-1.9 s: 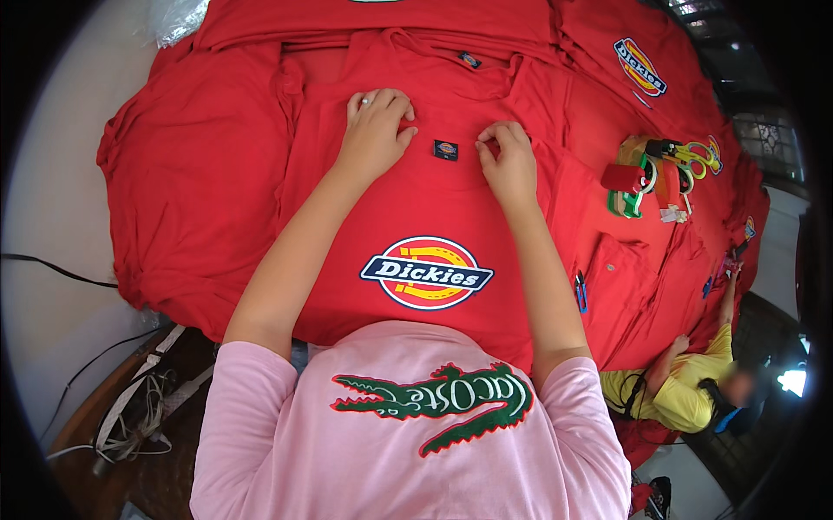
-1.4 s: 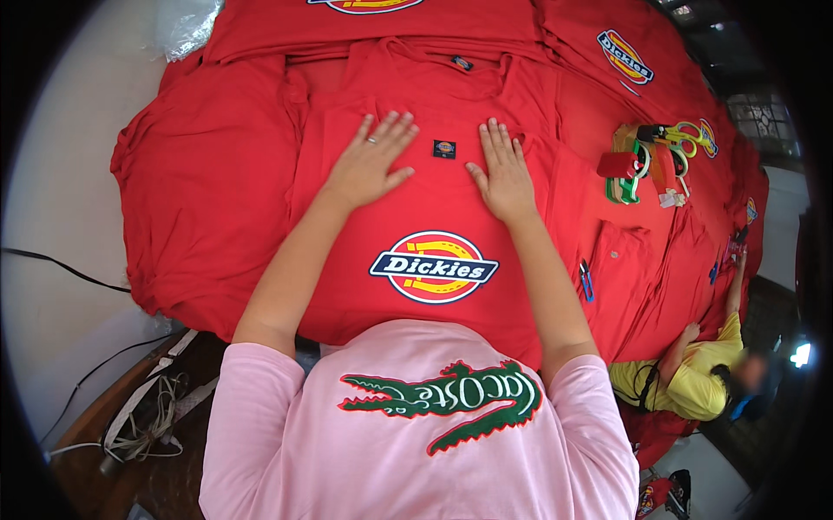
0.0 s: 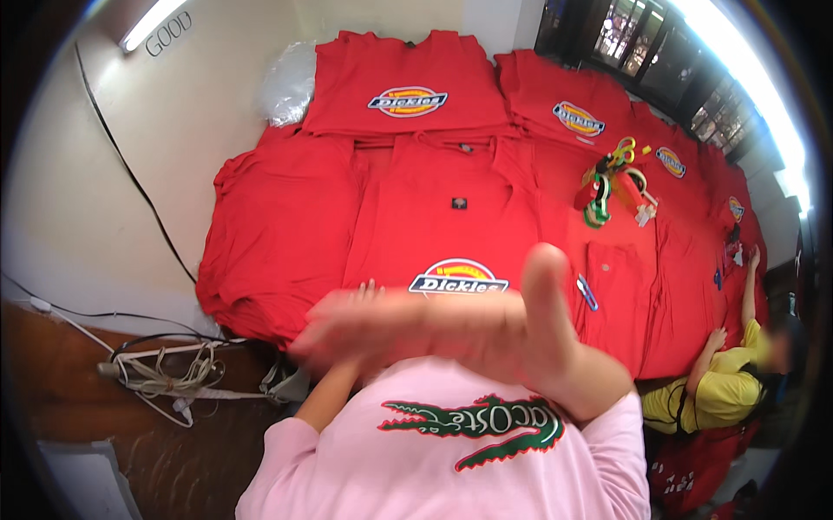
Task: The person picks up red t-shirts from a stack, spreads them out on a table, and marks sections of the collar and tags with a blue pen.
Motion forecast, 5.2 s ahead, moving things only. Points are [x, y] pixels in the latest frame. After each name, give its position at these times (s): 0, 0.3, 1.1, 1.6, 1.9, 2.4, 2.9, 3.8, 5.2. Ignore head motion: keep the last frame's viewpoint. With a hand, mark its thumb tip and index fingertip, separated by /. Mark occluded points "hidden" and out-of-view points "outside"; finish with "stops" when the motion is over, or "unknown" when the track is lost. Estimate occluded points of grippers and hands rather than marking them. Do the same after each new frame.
red Dickies sleeveless shirt: [456, 260] [456, 260] [462, 282] [468, 275] [426, 63] [401, 76] [407, 105] stops
red Dickies sleeveless shirt: [449, 156] [449, 156] [449, 156] [449, 156] [449, 156] [449, 156] [449, 156] [457, 267] [445, 324]
left hand: [389, 316]/[380, 287] [373, 322]/[359, 300] [325, 296]/[327, 291] [244, 196]/[248, 180] [213, 52]/[223, 40] [278, 119]/[280, 117] [370, 307]/[362, 287] [350, 325]/[341, 324] [318, 394]/[315, 394]
right hand: [517, 250]/[404, 275] outside [569, 316]/[568, 316] [679, 215]/[668, 201] [629, 58]/[617, 50] [526, 104]/[531, 102] [717, 482]/[709, 508] [564, 341]/[573, 342] [538, 442]/[540, 443]

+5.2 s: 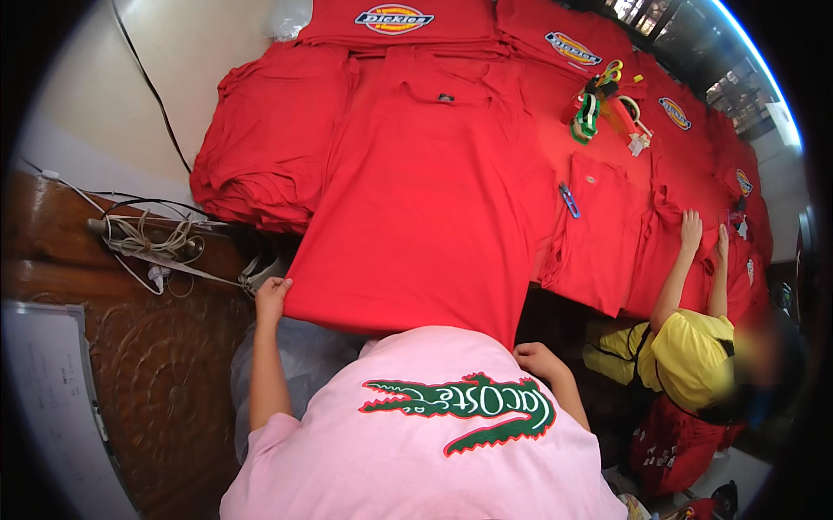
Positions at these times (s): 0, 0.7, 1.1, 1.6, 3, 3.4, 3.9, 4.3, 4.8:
red Dickies sleeveless shirt: [423, 221] [437, 177] [428, 158] [432, 149] [411, 159] [431, 156] [422, 139] [441, 168] [416, 154]
blue pen-like thread snips: [570, 200] [564, 196] [545, 178] [542, 114] [545, 226] [549, 228] [523, 201] [561, 216] [485, 231]
left hand: [289, 280]/[287, 281] [360, 187]/[351, 174] [379, 125]/[382, 128] [370, 85]/[370, 89] [325, 215]/[331, 214] [339, 197]/[344, 213] [339, 181]/[347, 183] [334, 192]/[330, 179] [341, 197]/[326, 193]
right hand: [512, 359]/[515, 362] [565, 208]/[573, 198] [560, 169]/[551, 172] [522, 114]/[532, 120] [539, 231]/[533, 232] [542, 230]/[535, 232] [516, 205]/[517, 210] [544, 217]/[548, 218] [487, 242]/[490, 229]

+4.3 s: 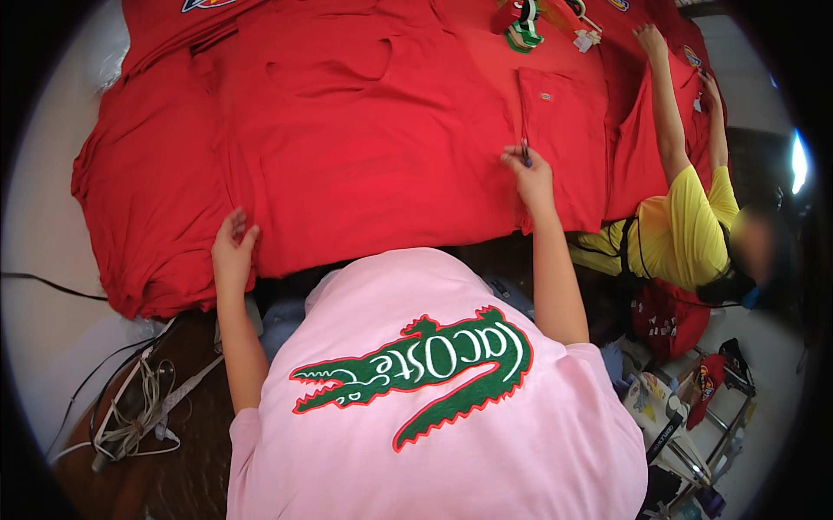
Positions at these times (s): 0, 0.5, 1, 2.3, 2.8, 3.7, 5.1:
red Dickies sleeveless shirt: [377, 169] [343, 170] [342, 178] [338, 184] [369, 168] [385, 162] [350, 126]
blue pen-like thread snips: [526, 153] [447, 203] [436, 217] [451, 204] [454, 201] [457, 203] [508, 42]
left hand: [253, 226]/[240, 211] [264, 228]/[245, 230] [264, 237]/[253, 234] [275, 232]/[258, 229] [356, 226]/[320, 191] [396, 202]/[376, 156] [213, 112]/[210, 95]
right hand: [503, 154]/[505, 151] [449, 206]/[448, 191] [442, 222]/[432, 199] [439, 207]/[448, 196] [439, 207]/[450, 196] [443, 203]/[452, 199] [496, 50]/[489, 42]

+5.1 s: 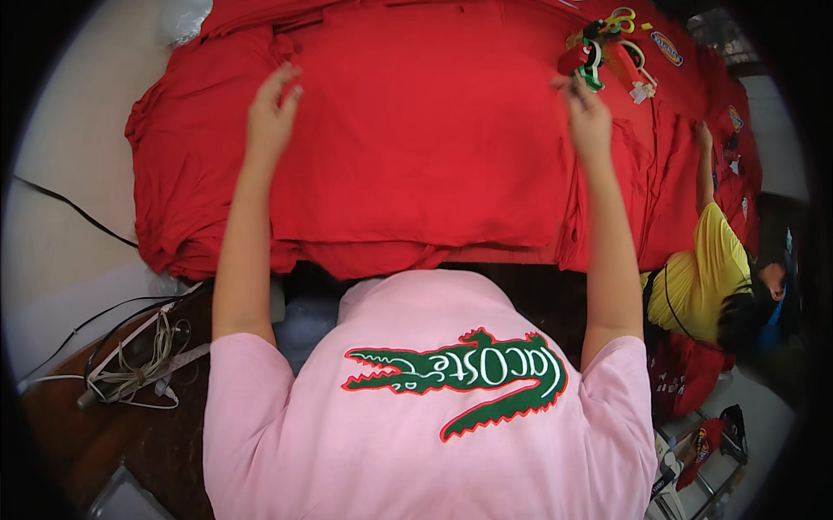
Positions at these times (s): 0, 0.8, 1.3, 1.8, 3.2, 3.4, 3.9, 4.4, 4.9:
red Dickies sleeveless shirt: [423, 136] [414, 144] [420, 113] [432, 114] [407, 111] [408, 95] [419, 128] [393, 131] [419, 141]
blue pen-like thread snips: [577, 86] [567, 234] [593, 165] [562, 190] [560, 179] stops
left hand: [292, 92]/[292, 76] [278, 226]/[282, 217] [291, 136]/[279, 120] [371, 136]/[368, 120] [396, 220]/[387, 205] [386, 201]/[368, 169] [384, 74]/[399, 65] [346, 159]/[345, 129] [361, 172]/[373, 145]
right hand: [565, 92]/[560, 83] [549, 240]/[552, 216] [580, 159]/[578, 156] [559, 195]/[572, 177] [476, 138]/[479, 125] [480, 145]/[481, 136] [480, 111]/[543, 8] [451, 97]/[422, 93] [592, 64]/[479, 24]

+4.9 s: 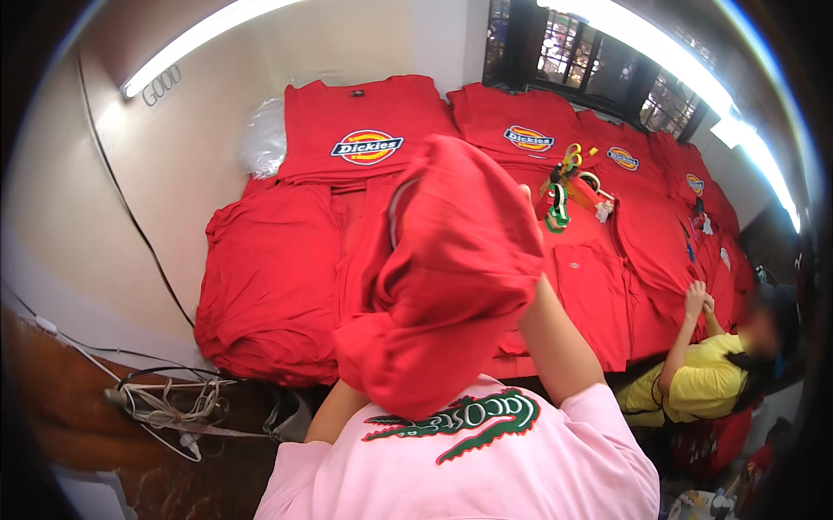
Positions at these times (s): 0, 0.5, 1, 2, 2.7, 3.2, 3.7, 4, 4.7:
red Dickies sleeveless shirt: [442, 273] [492, 286] [543, 335] [620, 455] [614, 362] [637, 485] [520, 376] [469, 160] [418, 273]
left hand: [403, 300]/[410, 285] [360, 327]/[369, 314] [279, 291]/[269, 266] [730, 423]/[733, 293] [666, 284]/[639, 184] [181, 418]/[207, 399] [175, 198]/[187, 192] unknown
right hand: [521, 209]/[468, 202] [648, 227]/[611, 218] [704, 285]/[707, 270] [727, 380]/[718, 333] [689, 287]/[687, 262] unknown

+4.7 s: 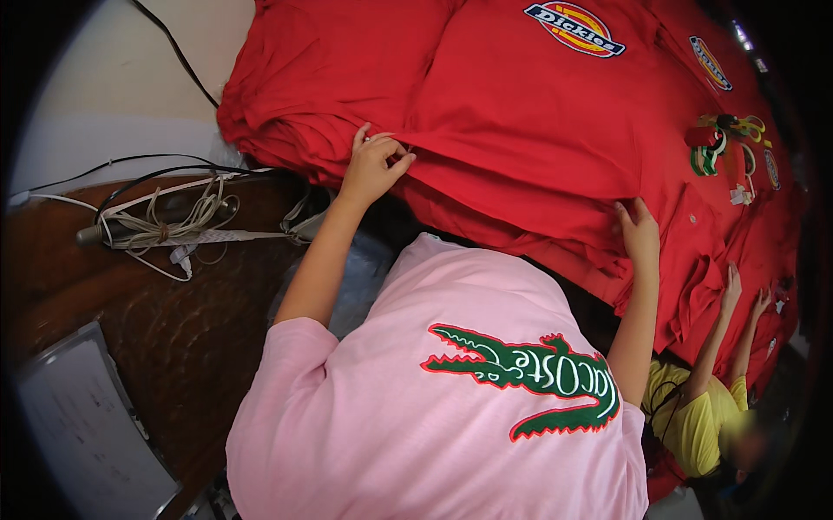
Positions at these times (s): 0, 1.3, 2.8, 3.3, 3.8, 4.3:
red Dickies sleeveless shirt: [534, 104] [539, 101] [534, 170] [530, 168] [527, 187] [510, 190]
left hand: [397, 160]/[404, 157] [418, 143]/[413, 128] [334, 188]/[332, 180] [330, 188]/[323, 183] [329, 192]/[324, 187] [321, 249]/[319, 240]
right hand: [615, 211]/[632, 204] [597, 199]/[609, 172] [602, 284]/[603, 287] [624, 299]/[617, 294] [626, 297]/[619, 293] [564, 339]/[562, 349]

